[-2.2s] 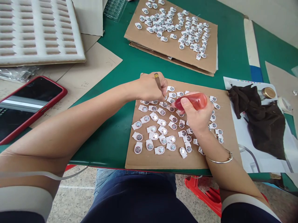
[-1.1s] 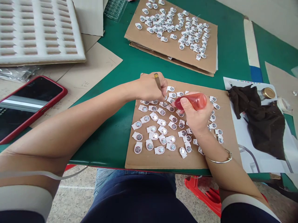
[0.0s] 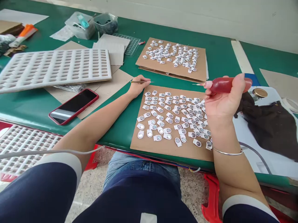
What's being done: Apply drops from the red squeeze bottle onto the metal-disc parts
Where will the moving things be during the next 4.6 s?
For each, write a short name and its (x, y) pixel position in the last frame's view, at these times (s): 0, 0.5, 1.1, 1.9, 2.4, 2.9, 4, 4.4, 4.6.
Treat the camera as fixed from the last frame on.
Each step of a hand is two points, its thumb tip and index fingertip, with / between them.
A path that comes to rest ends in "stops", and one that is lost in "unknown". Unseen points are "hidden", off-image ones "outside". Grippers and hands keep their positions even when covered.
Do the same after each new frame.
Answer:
red squeeze bottle: (227, 85) (254, 79) (290, 39) (181, 71) (178, 78) (172, 81) (158, 95) stops
metal tweezers: (141, 82) (143, 79) (131, 83) (140, 109) (142, 110) (145, 119) (148, 131) stops
left hand: (150, 82)/(147, 82) (153, 81)/(149, 81) (149, 83)/(148, 80) (148, 108)/(148, 108) (148, 109)/(149, 109) (146, 113)/(147, 115) (151, 115)/(150, 120) stops
right hand: (242, 75)/(223, 79) (276, 67)/(249, 70) unknown

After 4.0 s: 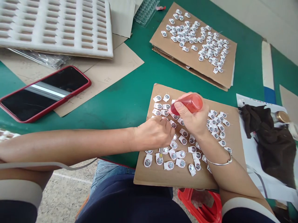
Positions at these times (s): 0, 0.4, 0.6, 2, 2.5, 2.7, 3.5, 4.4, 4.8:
red squeeze bottle: (187, 104) (187, 104) (187, 103) (191, 103) (197, 105) (195, 104) (193, 106) (191, 108) (191, 108)
metal tweezers: (162, 149) (161, 148) (161, 148) (156, 128) (154, 117) (154, 117) (154, 117) (154, 114) (154, 115)
left hand: (168, 127)/(165, 132) (168, 127)/(164, 133) (168, 127)/(164, 133) (163, 120)/(161, 122) (162, 117)/(163, 119) (161, 117)/(163, 120) (163, 118)/(163, 119) (163, 117)/(163, 119) (161, 116)/(162, 118)
right hand: (175, 105)/(178, 102) (175, 104)/(178, 102) (175, 103)/(178, 101) (175, 104)/(181, 102) (184, 101)/(188, 104) (182, 101)/(186, 104) (178, 103)/(184, 104) (177, 106)/(183, 105) (177, 106)/(182, 106)

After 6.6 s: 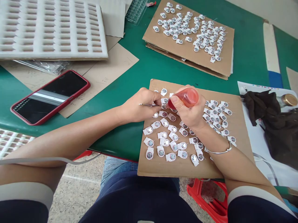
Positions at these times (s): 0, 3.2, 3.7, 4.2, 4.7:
red squeeze bottle: (184, 98) hidden (196, 80) (191, 85) (189, 81)
metal tweezers: (149, 105) (133, 99) (136, 113) (140, 115) (137, 115)
left hand: (157, 107)/(159, 110) (147, 102)/(146, 101) (148, 111)/(149, 111) (146, 114)/(148, 115) (147, 112)/(148, 112)

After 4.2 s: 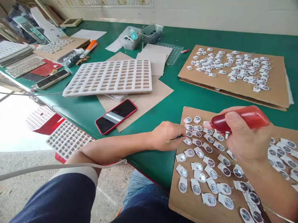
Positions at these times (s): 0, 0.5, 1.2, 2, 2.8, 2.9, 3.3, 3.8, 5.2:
red squeeze bottle: (237, 120) (235, 117) (221, 121) (210, 123) (210, 123) (210, 123) (211, 122) (214, 121) (217, 124)
metal tweezers: (176, 138) (173, 137) (179, 155) (181, 166) (181, 166) (180, 166) (180, 166) (180, 163) (173, 130)
left hand: (182, 138)/(184, 139) (183, 136)/(184, 137) (184, 143)/(184, 145) (188, 145)/(184, 150) (188, 146)/(185, 150) (188, 145)/(185, 151) (188, 146)/(184, 151) (186, 145)/(185, 149) (183, 133)/(182, 135)
right hand: (225, 112)/(224, 113) (226, 110)/(223, 115) (209, 116)/(209, 118) (196, 123)/(200, 122) (197, 121)/(200, 121) (197, 121)/(201, 121) (196, 121)/(202, 121) (200, 120)/(205, 120) (201, 122)/(208, 124)

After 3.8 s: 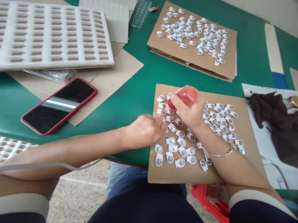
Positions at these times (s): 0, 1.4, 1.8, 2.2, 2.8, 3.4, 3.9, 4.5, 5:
red squeeze bottle: (183, 98) (186, 101) (185, 101) (184, 102) (185, 104) (183, 104) (182, 104) (189, 99) (226, 72)
metal tweezers: (154, 146) (145, 114) (145, 113) (144, 113) (145, 113) (145, 113) (145, 112) (145, 112) (152, 106)
left hand: (159, 126)/(158, 130) (155, 115)/(155, 117) (156, 115)/(156, 117) (156, 114)/(155, 117) (156, 114)/(156, 117) (156, 115)/(156, 116) (155, 114)/(156, 116) (156, 115)/(156, 116) (161, 107)/(161, 109)
right hand: (171, 98)/(175, 98) (172, 100)/(178, 102) (171, 100)/(178, 102) (170, 102)/(176, 103) (170, 102)/(176, 103) (169, 104)/(176, 104) (168, 104)/(174, 104) (182, 94)/(182, 98) (227, 59)/(213, 70)

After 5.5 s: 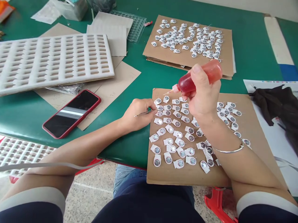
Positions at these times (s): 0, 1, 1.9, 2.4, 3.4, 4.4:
red squeeze bottle: (199, 77) (175, 94) (172, 95) (173, 94) (175, 95) (177, 95)
metal tweezers: (145, 113) (157, 138) (157, 139) (157, 140) (148, 119) (146, 116)
left hand: (155, 112)/(155, 112) (157, 120)/(158, 125) (158, 120)/(158, 126) (159, 120)/(158, 125) (154, 114)/(156, 116) (153, 113)/(154, 116)
right hand: (193, 66)/(189, 79) (164, 94)/(168, 94) (161, 96)/(167, 96) (161, 93)/(168, 95) (162, 96)/(170, 96) (164, 94)/(171, 96)

